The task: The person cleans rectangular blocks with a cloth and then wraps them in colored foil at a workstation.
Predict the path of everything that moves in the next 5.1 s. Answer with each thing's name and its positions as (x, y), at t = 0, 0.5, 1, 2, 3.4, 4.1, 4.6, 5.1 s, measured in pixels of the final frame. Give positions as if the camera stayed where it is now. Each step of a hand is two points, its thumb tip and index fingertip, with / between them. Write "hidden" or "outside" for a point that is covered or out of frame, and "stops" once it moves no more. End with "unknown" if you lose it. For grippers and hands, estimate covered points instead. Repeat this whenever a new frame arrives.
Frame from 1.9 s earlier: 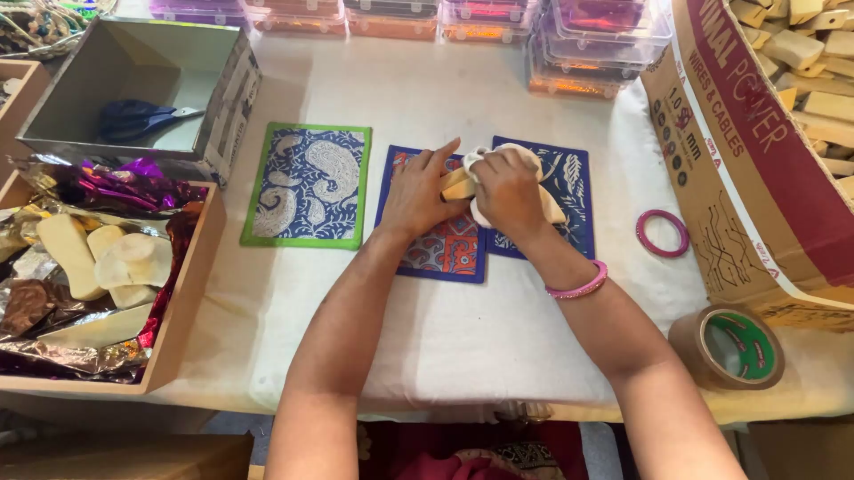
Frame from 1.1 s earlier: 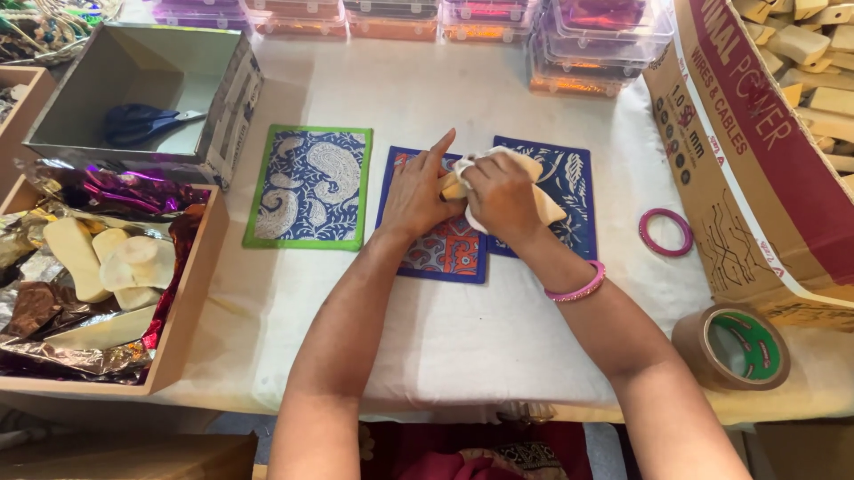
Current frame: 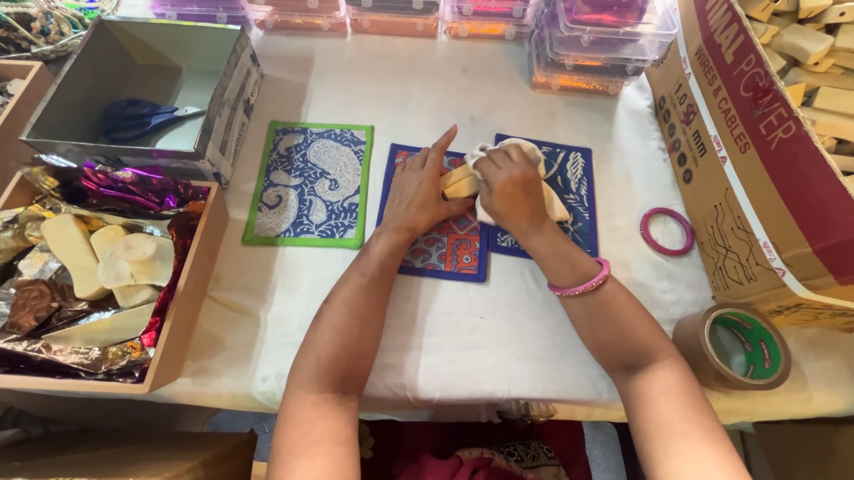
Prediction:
white cloth: (515, 171) (505, 153) (494, 162) (495, 163) (490, 170) (484, 158) (479, 174) (479, 159)
pair of pale rectangular blocks: (462, 181) (464, 145) (459, 149) (459, 166) (461, 147) (447, 166) (451, 146) (445, 170)
left hand: (466, 207)/(451, 126) (460, 161)/(434, 118) (439, 149)/(461, 139) (446, 163)/(469, 146) (431, 153)/(453, 147) (432, 150)/(451, 140) stops
right hand: (480, 175)/(473, 163) (499, 144)/(508, 124) (462, 187)/(455, 169) (483, 151)/(497, 145) (445, 199)/(440, 179) (459, 182)/(454, 161) (441, 215)/(430, 194) (466, 178)/(460, 158)

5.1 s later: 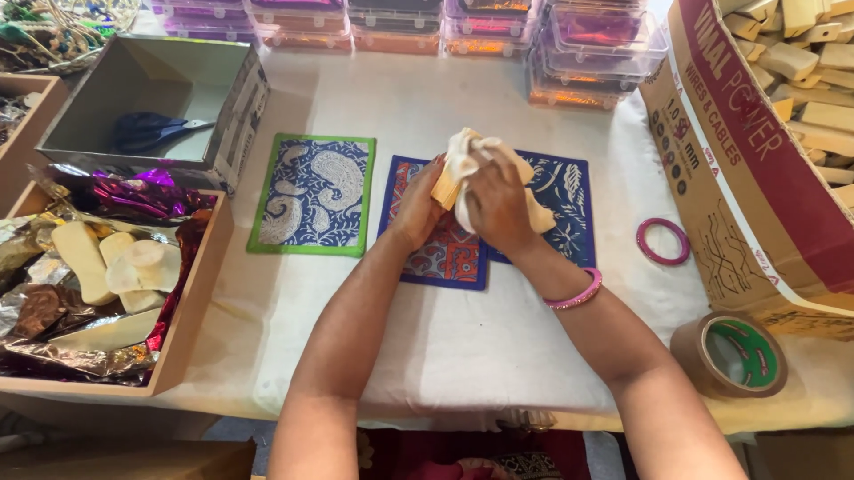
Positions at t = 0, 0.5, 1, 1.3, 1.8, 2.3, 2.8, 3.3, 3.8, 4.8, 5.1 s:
white cloth: (483, 171) (490, 173) (491, 173) (486, 178) (487, 166) (505, 181) (505, 178) (512, 177) (513, 185) stops
pair of pale rectangular blocks: (450, 181) (451, 165) (448, 165) (458, 156) (457, 179) (452, 188) (461, 185) (463, 186) (459, 188) stops
left hand: (436, 160)/(456, 152) (430, 157)/(453, 151) (428, 157)/(450, 153) (433, 160)/(455, 156) (448, 160)/(458, 144) (459, 207)/(430, 130) (467, 204)/(448, 127) (466, 202)/(456, 133) (450, 200)/(457, 134) (468, 206)/(457, 134) (464, 204)/(464, 147)
right hand: (470, 189)/(464, 170) (468, 196)/(459, 186) (466, 192)/(458, 182) (454, 204)/(447, 192) (481, 180)/(478, 158) (473, 199)/(462, 189) (482, 182)/(473, 174) (483, 187)/(473, 179) (464, 202)/(456, 190) (480, 192)/(475, 177) (469, 194)/(464, 180)

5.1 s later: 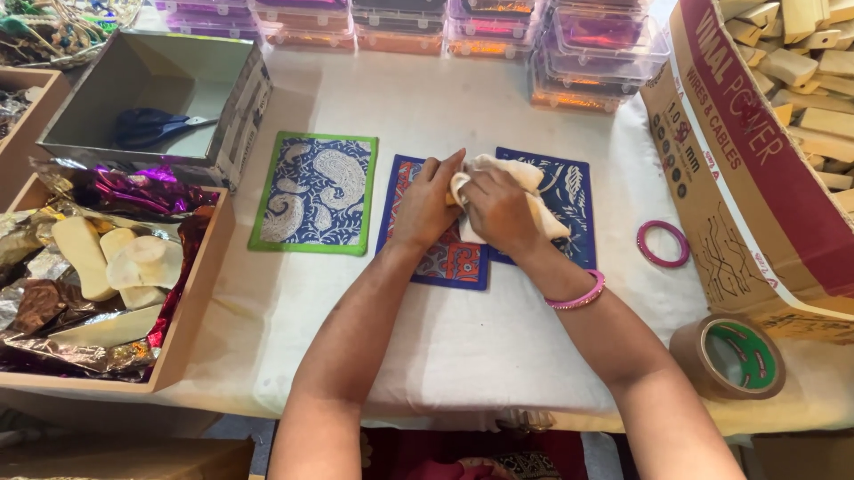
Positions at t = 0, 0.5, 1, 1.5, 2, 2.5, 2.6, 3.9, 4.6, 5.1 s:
white cloth: (510, 187) (507, 185) (509, 181) (505, 188) (496, 175) (502, 174) (505, 175) (507, 181) stops
pair of pale rectangular blocks: (455, 192) (454, 192) (460, 185) (451, 182) (443, 176) (451, 180) stops
left hand: (462, 205)/(462, 149) (460, 206)/(454, 133) (465, 203)/(458, 134) (463, 200)/(434, 128) (454, 180)/(443, 157) (459, 196)/(442, 144) (457, 198)/(445, 146) (453, 194)/(448, 158) (462, 193)/(450, 159) (459, 202)/(439, 138)
right hand: (467, 195)/(462, 181) (469, 194)/(464, 178) (480, 187)/(476, 175) (474, 201)/(468, 183) (448, 206)/(455, 194) (459, 188)/(466, 172) (453, 199)/(462, 176) (448, 210)/(458, 196) (461, 189)/(466, 174) (458, 197)/(464, 187)

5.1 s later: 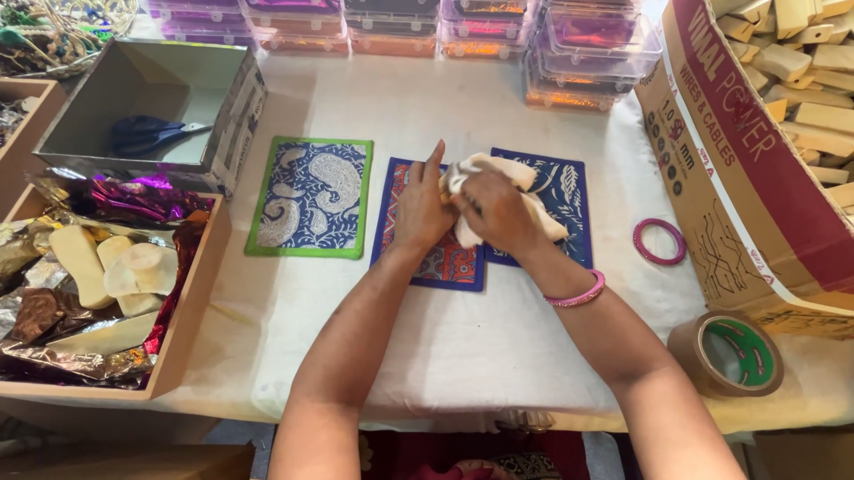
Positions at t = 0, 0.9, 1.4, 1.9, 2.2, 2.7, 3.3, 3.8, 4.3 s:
white cloth: (502, 184) (482, 161) (487, 154) (467, 175) (494, 152) (491, 167) (488, 172) (479, 161) (471, 160)
pair of pale rectangular blocks: (447, 188) (448, 188) (455, 160) (436, 147) (468, 165) (465, 181) (464, 171) (445, 190) (445, 186)
left hand: (456, 203)/(436, 140) (444, 165)/(456, 150) (440, 160)/(458, 143) (419, 157)/(440, 143) (470, 191)/(465, 143) (476, 195)/(477, 163) (454, 167)/(468, 147) (436, 166)/(451, 157) (436, 159)/(459, 146)
right hand: (455, 199)/(460, 189) (441, 221)/(447, 164) (448, 188)/(470, 138) (434, 228)/(436, 184) (474, 178)/(481, 154) (478, 185)/(479, 170) (467, 179)/(480, 144) (445, 212)/(457, 169) (449, 195)/(462, 154)

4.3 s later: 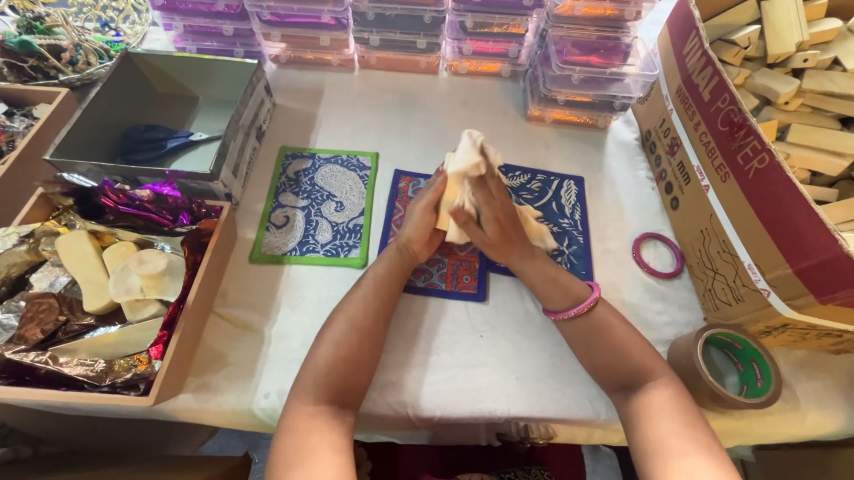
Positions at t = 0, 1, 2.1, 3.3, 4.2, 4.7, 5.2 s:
white cloth: (474, 173) (496, 204) (511, 167) (524, 185) (491, 191) (456, 195) (478, 183)
pair of pale rectangular blocks: (447, 197) (453, 187) (487, 200) (488, 194) (470, 210) (438, 213) (473, 202)
left hand: (438, 172)/(461, 159) (435, 170)/(425, 155) (479, 197)/(492, 179) (479, 193)/(485, 162) (477, 231)/(456, 172) (433, 173)/(445, 153) (489, 209)/(479, 181)
right hand: (451, 207)/(465, 167) (465, 195)/(485, 180) (509, 167)/(505, 155) (548, 166)/(533, 164) (486, 182)/(487, 180) (449, 235)/(446, 204) (494, 175)/(473, 177)

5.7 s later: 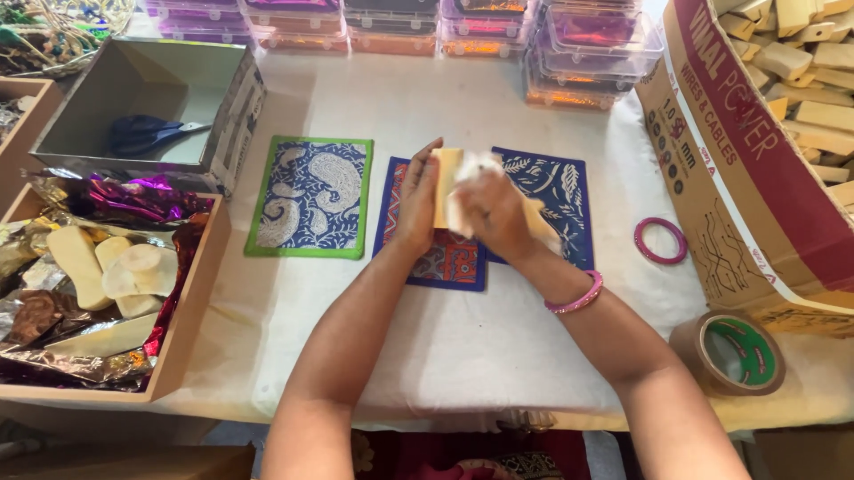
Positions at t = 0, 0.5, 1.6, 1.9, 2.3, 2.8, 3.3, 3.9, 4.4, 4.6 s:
white cloth: (480, 184) (450, 183) (491, 154) (512, 224) (452, 185) (470, 166) (488, 186) (516, 189) (506, 196) (506, 196)
pair of pale rectangular blocks: (447, 187) hidden (469, 186) (455, 180) (417, 164) (448, 195) (436, 175) (453, 203) (420, 218) (420, 218)
left hand: (433, 157)/(444, 141) (413, 163)/(423, 142) (480, 193)/(474, 158) (455, 176)/(444, 139) (414, 158)/(403, 148) (443, 174)/(462, 164) (439, 192)/(425, 145) (451, 228)/(438, 155) (254, 182)/(232, 140) (73, 225)/(37, 199)
right hand: (462, 198)/(461, 193) (430, 245)/(429, 213) (484, 180)/(478, 157) (461, 187)/(456, 189) (434, 225)/(441, 173) (449, 209)/(447, 181) (458, 204)/(471, 184) (514, 180)/(524, 161) (443, 240)/(449, 178) (384, 293)/(368, 236)

